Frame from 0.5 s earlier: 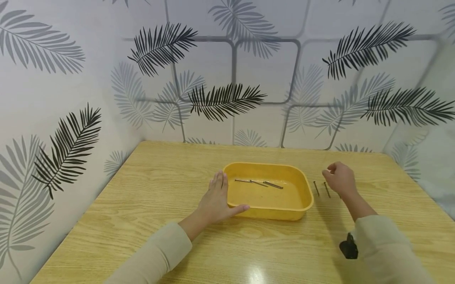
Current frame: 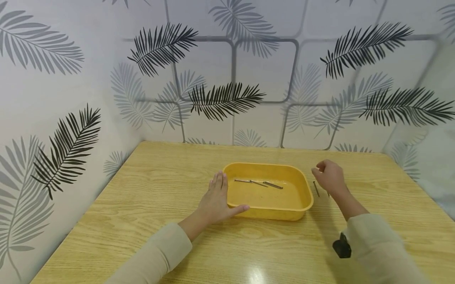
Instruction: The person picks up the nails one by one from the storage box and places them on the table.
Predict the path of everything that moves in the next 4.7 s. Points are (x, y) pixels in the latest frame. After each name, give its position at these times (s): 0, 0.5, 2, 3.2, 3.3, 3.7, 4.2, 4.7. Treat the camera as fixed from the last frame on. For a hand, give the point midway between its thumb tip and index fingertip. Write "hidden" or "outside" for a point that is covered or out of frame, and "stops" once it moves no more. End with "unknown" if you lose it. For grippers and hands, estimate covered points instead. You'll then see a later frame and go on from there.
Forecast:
right hand: (310, 166) (302, 164) (267, 175) (262, 179) (263, 180) (264, 182) stops

